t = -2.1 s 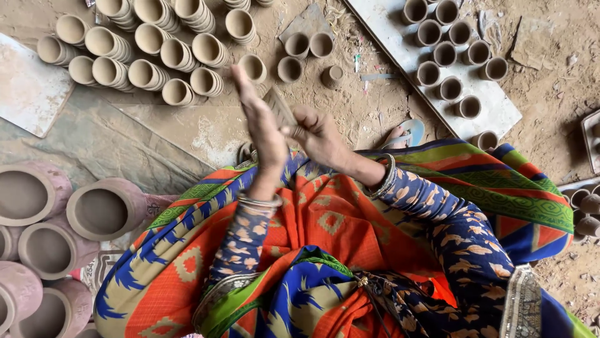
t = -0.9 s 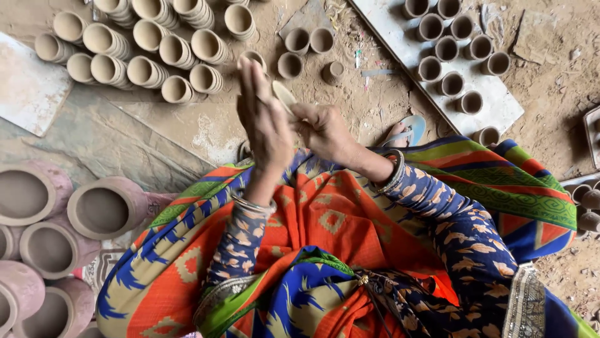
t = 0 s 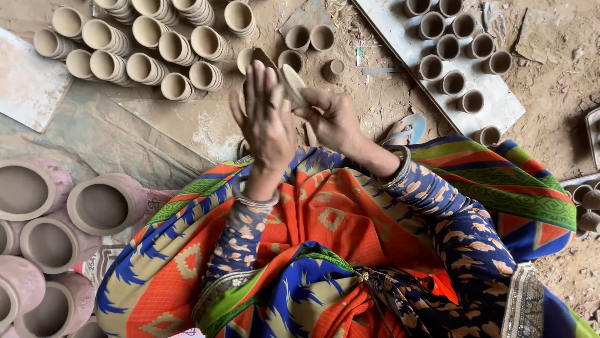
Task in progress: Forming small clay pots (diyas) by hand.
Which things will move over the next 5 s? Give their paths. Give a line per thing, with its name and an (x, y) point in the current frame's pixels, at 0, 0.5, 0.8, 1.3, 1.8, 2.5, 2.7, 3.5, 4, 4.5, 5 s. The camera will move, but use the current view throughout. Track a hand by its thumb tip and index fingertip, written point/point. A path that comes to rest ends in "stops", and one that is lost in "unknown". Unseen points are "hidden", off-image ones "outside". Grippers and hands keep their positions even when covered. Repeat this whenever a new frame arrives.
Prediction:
small clay cup: (294, 89) (302, 77) hidden (302, 89) (285, 40) (223, 69) (230, 67) stops
small clay cup: (291, 61) (291, 61) (291, 61) (291, 61) (291, 61) (291, 61) (291, 61) (284, 73) (256, 88) (248, 98) (275, 103)
dusty sandpaper sheet: (263, 75) (271, 84) (266, 75) (277, 72) (172, 99) (170, 108) (174, 109) (179, 106) (205, 101) (235, 119) (152, 117)
left hand: (286, 100)/(275, 73) (300, 105)/(287, 78) (255, 89)/(265, 66) (281, 94)/(276, 63) (146, 108)/(153, 84) (151, 121)/(162, 102) (154, 120)/(164, 103) (160, 117)/(171, 99) (180, 106)/(189, 86) (218, 105)/(232, 85) (136, 144)/(128, 109)
right hand: (294, 108)/(294, 97) (300, 98)/(301, 91) (290, 122)/(286, 109) (297, 115)/(291, 106) (286, 63)/(286, 56) (260, 91)/(250, 86) (263, 91)/(255, 82) (300, 100)/(293, 89) (279, 64)/(285, 82) (262, 67)/(263, 73) (273, 58)/(260, 103)

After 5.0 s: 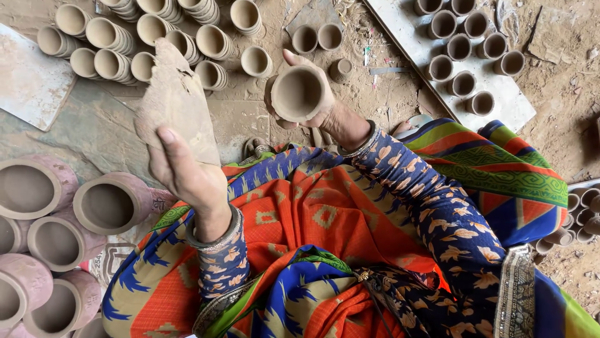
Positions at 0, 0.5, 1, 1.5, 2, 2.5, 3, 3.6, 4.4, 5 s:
small clay cup: (298, 93) hidden hidden hidden (297, 107) hidden hidden (288, 103) (292, 106) (295, 109)
dusty sandpaper sheet: (178, 105) (283, 98) (287, 106) (290, 112) (293, 117) hidden hidden (283, 122) (291, 124) (288, 122)
left hand: (163, 131)/(154, 98) (308, 129)/(303, 92) (337, 146)/(351, 127) (307, 125)/(285, 76) (265, 87)/(289, 65) (320, 135)/(318, 88) (282, 85)/(273, 48) (259, 63)/(284, 41) (262, 78)/(280, 59) (282, 96)/(282, 63)
right hand: (292, 51)/(278, 96) (287, 60)/(268, 79) (291, 125)/(291, 104) (304, 133)/(296, 110) (300, 99)/(302, 95) (302, 124)/(292, 107) (302, 109)/(289, 87) (289, 109)/(289, 82) (287, 100)/(284, 93) (293, 119)/(293, 97)

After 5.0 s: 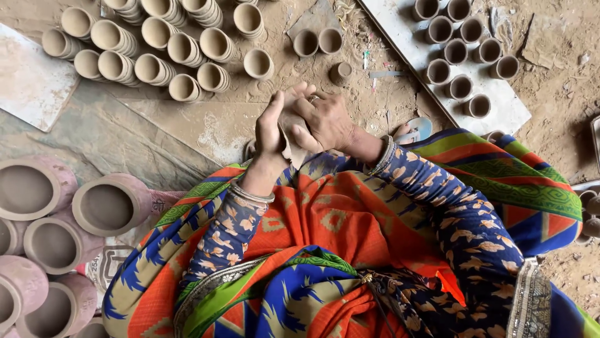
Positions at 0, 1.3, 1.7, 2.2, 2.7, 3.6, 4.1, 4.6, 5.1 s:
small clay cup: (298, 119) (307, 109) (307, 104) (308, 103) (307, 110) (318, 96) (320, 96) (313, 97) (314, 113)
dusty sandpaper sheet: (292, 133) (226, 96) (272, 114) (302, 123) (265, 109) (314, 134) (310, 129) (221, 118) (273, 120)
left hand: (285, 108)/(284, 74) (204, 85)/(215, 58) (320, 129)/(317, 108) (327, 127)/(315, 106) (303, 137)/(308, 118) (326, 130)/(326, 110) (320, 133)/(325, 115) (214, 118)/(213, 92) (321, 142)/(328, 116)
right hand: (295, 128)/(295, 107) (310, 78)/(294, 109) (312, 73)/(292, 97) (308, 80)/(298, 85) (304, 94)/(295, 89) (320, 75)/(303, 94) (327, 84)/(311, 92) (322, 63)/(289, 100) (310, 79)/(293, 99)

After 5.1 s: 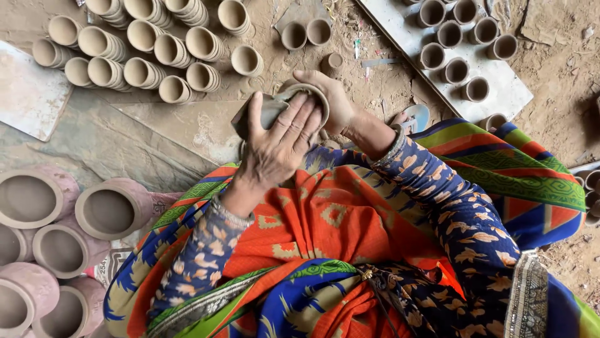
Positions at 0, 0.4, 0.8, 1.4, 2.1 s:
small clay cup: (306, 104) (305, 95) (300, 98) (307, 96) (291, 104)
dusty sandpaper sheet: (262, 114) (298, 123) (300, 128) (295, 125) (245, 98)
left hand: (314, 133)/(318, 106) (308, 127)/(311, 103) (316, 130)/(307, 106) (305, 125)/(306, 103) (286, 131)/(287, 108)
right hand: (300, 69)/(283, 91) (315, 79)/(293, 76) (301, 83)/(293, 92) (312, 81)/(296, 82) (290, 73)/(285, 109)

